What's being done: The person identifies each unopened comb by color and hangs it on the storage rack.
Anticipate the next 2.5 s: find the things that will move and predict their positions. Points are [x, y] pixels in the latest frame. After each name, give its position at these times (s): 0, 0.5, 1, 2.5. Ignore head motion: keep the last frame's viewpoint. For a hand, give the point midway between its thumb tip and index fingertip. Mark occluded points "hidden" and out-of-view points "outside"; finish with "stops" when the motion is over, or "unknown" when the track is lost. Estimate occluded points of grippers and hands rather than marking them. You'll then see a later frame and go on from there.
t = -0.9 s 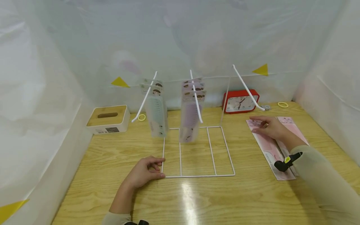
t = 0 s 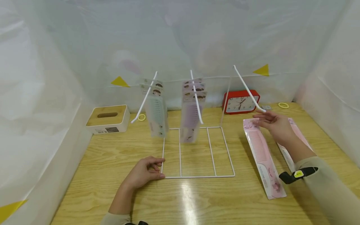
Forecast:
pink comb in packaging: [263, 156] [258, 156] [254, 143] [237, 107]
right hand: [257, 117] [265, 116] [280, 121] [247, 74]

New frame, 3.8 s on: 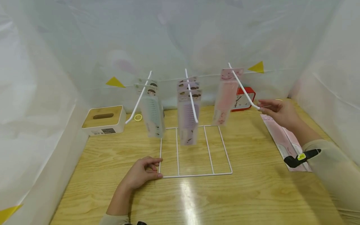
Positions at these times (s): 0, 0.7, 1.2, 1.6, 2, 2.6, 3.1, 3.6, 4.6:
pink comb in packaging: [282, 141] [282, 141] [280, 146] [279, 150] [278, 150] [261, 146] [256, 140] [252, 136] [233, 108]
right hand: [261, 106] [269, 117] [264, 121] [263, 125] [268, 121] [275, 113] [279, 117] [266, 109] [245, 83]

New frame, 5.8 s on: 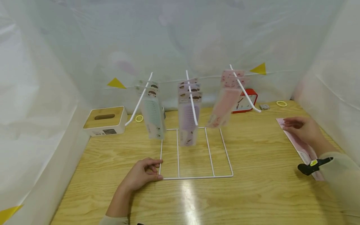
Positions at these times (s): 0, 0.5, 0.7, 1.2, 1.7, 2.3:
pink comb in packaging: [300, 146] [300, 151] [293, 154] [289, 154] [277, 149] [255, 141]
right hand: [285, 124] [282, 126] [280, 126] [287, 116] [289, 117] [277, 112]

